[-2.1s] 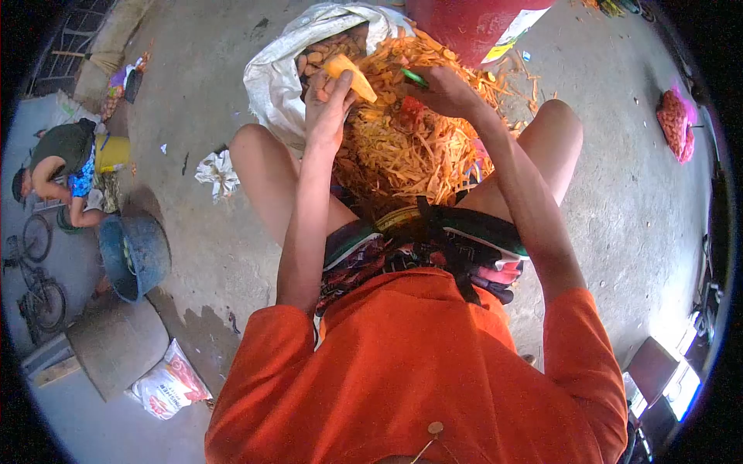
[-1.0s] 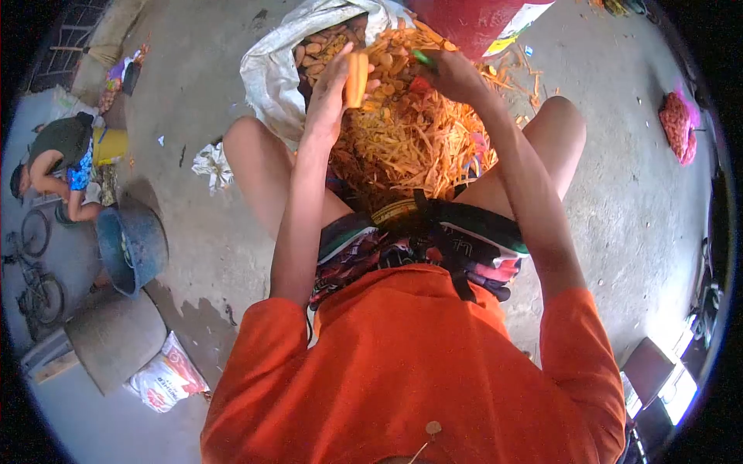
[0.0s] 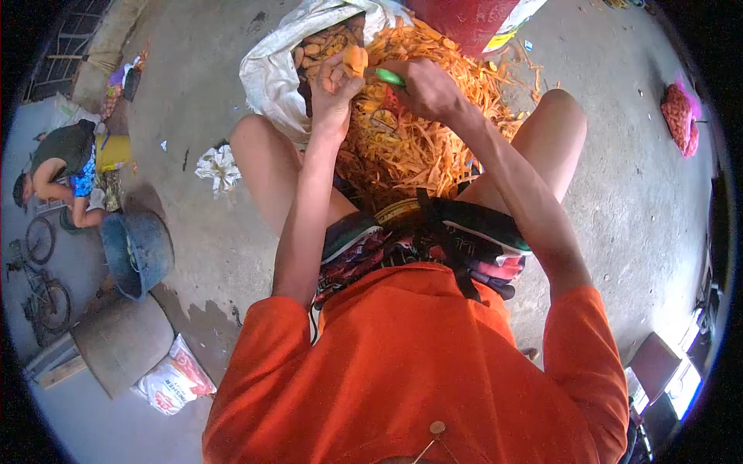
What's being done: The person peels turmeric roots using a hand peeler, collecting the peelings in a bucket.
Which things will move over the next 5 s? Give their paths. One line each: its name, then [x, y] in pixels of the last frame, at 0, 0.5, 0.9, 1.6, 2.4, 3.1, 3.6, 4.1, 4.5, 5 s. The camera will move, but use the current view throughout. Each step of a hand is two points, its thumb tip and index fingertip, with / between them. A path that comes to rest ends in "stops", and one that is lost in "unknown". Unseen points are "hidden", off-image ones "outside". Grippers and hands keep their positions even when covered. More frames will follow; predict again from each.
green-handled knife: [385, 75] [388, 79] [383, 75] [406, 57] [426, 57] [416, 43] [445, 64] [445, 19] [446, 23] [416, 50]
orange-red hand peeler: [391, 104] [396, 108] [398, 105] [410, 88] [430, 89] [432, 87] [448, 114] [458, 62] [472, 45] [465, 49]
short tapered carrot: [354, 61] [360, 59] [360, 61] [363, 61] [370, 79] hidden hidden hidden hidden hidden
white woven sack: [298, 60] [298, 60] [298, 60] [298, 60] [298, 60] [298, 60] [298, 60] [298, 60] [315, 45] [315, 52]
left hand: [368, 78]/[348, 51] [370, 80]/[350, 50] [368, 83]/[351, 50] [371, 87]/[351, 47] [362, 109]/[365, 58] outside [227, 37]/[229, 30] [311, 50]/[303, 46] [336, 28]/outside [330, 20]/[316, 22]
right hand: [397, 85]/[386, 71] [390, 90]/[379, 74] [392, 83]/[387, 70] [404, 67]/[407, 61] [427, 67]/[435, 68] [427, 59]/[435, 56] [438, 88]/[453, 78] [435, 40]/[443, 31] [459, 25]/[465, 24] [443, 44]/[444, 47]

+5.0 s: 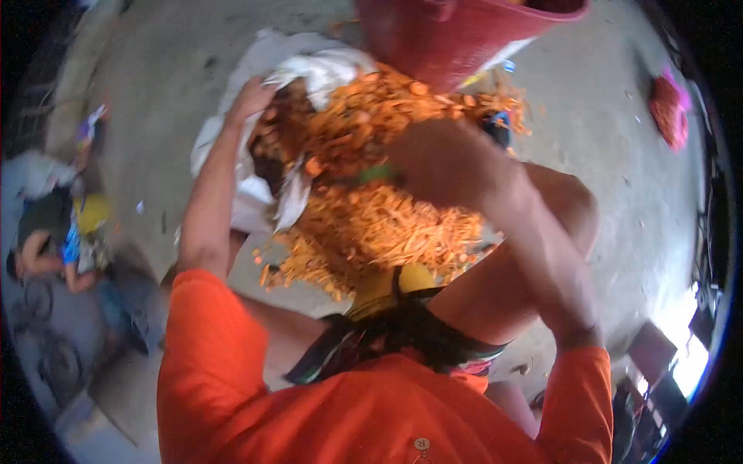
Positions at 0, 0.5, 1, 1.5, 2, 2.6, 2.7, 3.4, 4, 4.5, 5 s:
green-handled knife: [371, 175] [384, 134] [394, 115] [388, 128] [282, 142] [330, 71] [359, 48] [359, 64] [341, 71] [419, 9] [358, 69]
orange-red hand peeler: [434, 170] [423, 180] [426, 165] [421, 175] [304, 180] [352, 123] [368, 99] [335, 122] [289, 165] [332, 83] [300, 158]
short thick carrot: hidden hidden hidden [280, 179] [216, 141] [216, 166] [218, 174] [255, 168] [260, 187] [265, 205] [262, 209]
white woven sack: [267, 122] [246, 170] [242, 146] stops
left hand: [276, 83]/[262, 84] [238, 110]/[232, 111] [292, 144]/[285, 144] [286, 181]/[267, 171] [232, 158]/[214, 136] [215, 182]/[199, 153] [199, 199]/[203, 139] [258, 173]/[240, 120] [285, 251]/[254, 136] [293, 258]/[252, 160] [296, 260]/[251, 161]
right hand: [406, 163]/[408, 160] [406, 152]/[417, 142] [404, 136]/[403, 115] [395, 150]/[406, 125] [300, 159]/[296, 141] [339, 85]/[345, 77] [355, 70]/[374, 59] [341, 105]/[351, 84] [297, 173]/[278, 138] [331, 85]/[329, 51] [302, 179]/[280, 140]

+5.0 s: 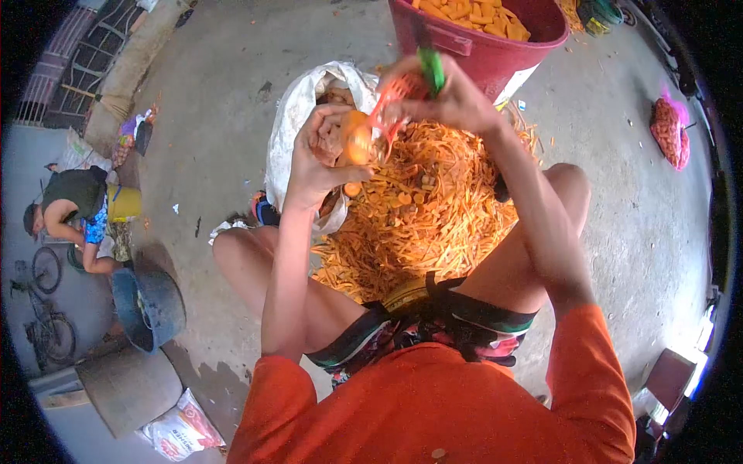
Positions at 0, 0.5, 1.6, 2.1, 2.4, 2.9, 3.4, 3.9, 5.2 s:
green-handled knife: [428, 58] [445, 41] [439, 48] [425, 71] [428, 68] [431, 68] [433, 68] [457, 48] [383, 112]
orange-red hand peeler: [392, 102] [409, 72] [404, 82] [385, 118] [390, 106] [382, 112] [388, 112] [406, 85] [392, 146]
short thick carrot: [356, 138] [361, 142] [365, 150] [354, 142] [356, 147] [351, 137] [352, 138] [351, 146] [344, 133]
left hand: [376, 174]/[352, 111] [373, 186]/[355, 115] [375, 192]/[358, 123] [366, 180]/[345, 111] [363, 190]/[345, 117] [362, 180]/[342, 103] [361, 181]/[341, 109] [359, 188]/[340, 117] [351, 125]/[349, 125]
right hand: [392, 113]/[382, 91] [403, 77]/[399, 63] [398, 91]/[393, 78] [385, 123]/[376, 102] [383, 116]/[377, 97] [380, 114]/[376, 93] [381, 121]/[374, 100] [396, 93]/[395, 76] [386, 129]/[391, 117]

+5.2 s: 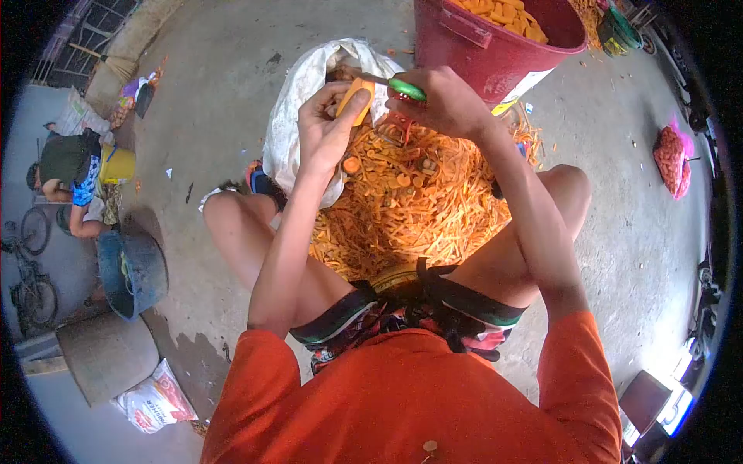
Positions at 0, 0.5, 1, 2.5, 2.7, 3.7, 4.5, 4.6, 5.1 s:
green-handled knife: [398, 86] [436, 79] hidden [398, 84] [421, 74] [435, 51] [411, 88] [444, 44] [424, 68]
orange-red hand peeler: [403, 121] [448, 121] hidden [403, 118] [429, 113] [404, 67] [366, 114] [410, 64] [391, 87]
long carrot: hidden hidden hidden [355, 82] [340, 95] [354, 133] stops
right hand: [399, 103]/[405, 92] [433, 104]/[442, 92] unknown

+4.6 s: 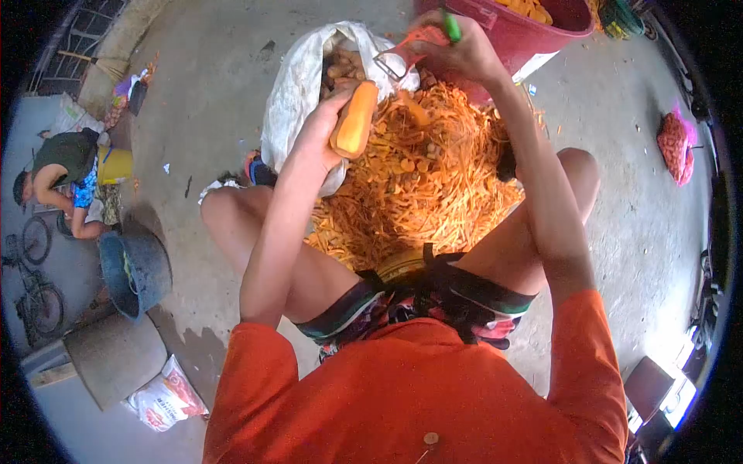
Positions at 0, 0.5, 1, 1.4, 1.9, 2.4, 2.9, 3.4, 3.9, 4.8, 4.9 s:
green-handled knife: [449, 24] [429, 49] [414, 76] [456, 24] [421, 63] [463, 17] [459, 23] [413, 80] [451, 22] [457, 21] [416, 81]
orange-red hand peeler: [413, 45] [394, 69] [377, 104] [417, 47] [388, 89] [416, 48] [423, 46] [378, 100] [415, 49] [421, 44] [382, 99]
right hand: [403, 62]/[396, 45] [403, 75]/[392, 58] [395, 87]/[384, 68] [409, 62]/[401, 43] [397, 78]/[385, 60] [416, 47]/[415, 35] [411, 52]/[407, 41] [380, 104]/[370, 77] [407, 54]/[405, 42] [408, 55]/[408, 43] [392, 84]/[388, 66]

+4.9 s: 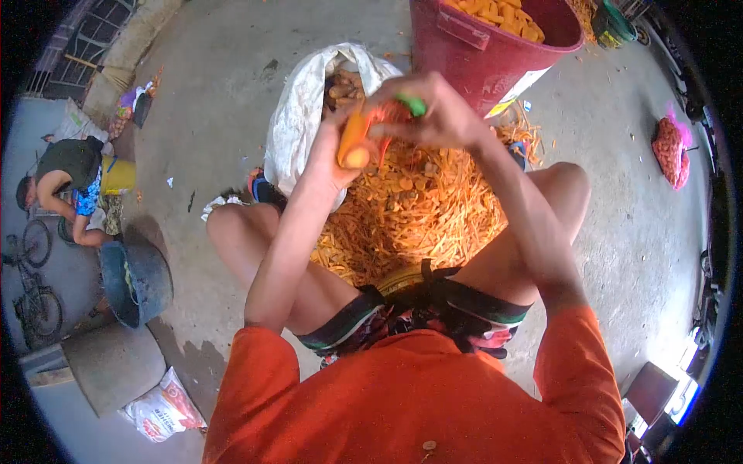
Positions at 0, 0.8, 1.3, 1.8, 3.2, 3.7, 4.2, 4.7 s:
green-handled knife: [412, 104] [454, 46] [436, 64] [419, 68] [440, 51] [422, 99] [374, 104] [373, 104]
orange-red hand peeler: [381, 122] [419, 69] [403, 79] [423, 91] [430, 87] [344, 83] [321, 80] [326, 80]
long carrot: [354, 136] [360, 137] [359, 138] [320, 114] [343, 118] [358, 134] [343, 127] [348, 128]
left hand: [347, 102]/[367, 101] [355, 107]/[375, 109] [348, 104]/[368, 106] [331, 121]/[311, 89] [369, 119]/[354, 95] [336, 89]/[370, 102] [319, 88]/[345, 86] [325, 85]/[344, 84]
right hand: [390, 108]/[387, 91] [404, 83]/[401, 66] [403, 89]/[400, 71] [421, 86]/[421, 74] [427, 67]/[436, 69] [407, 56]/[388, 59] [367, 160]/[371, 92] [370, 157]/[381, 100]

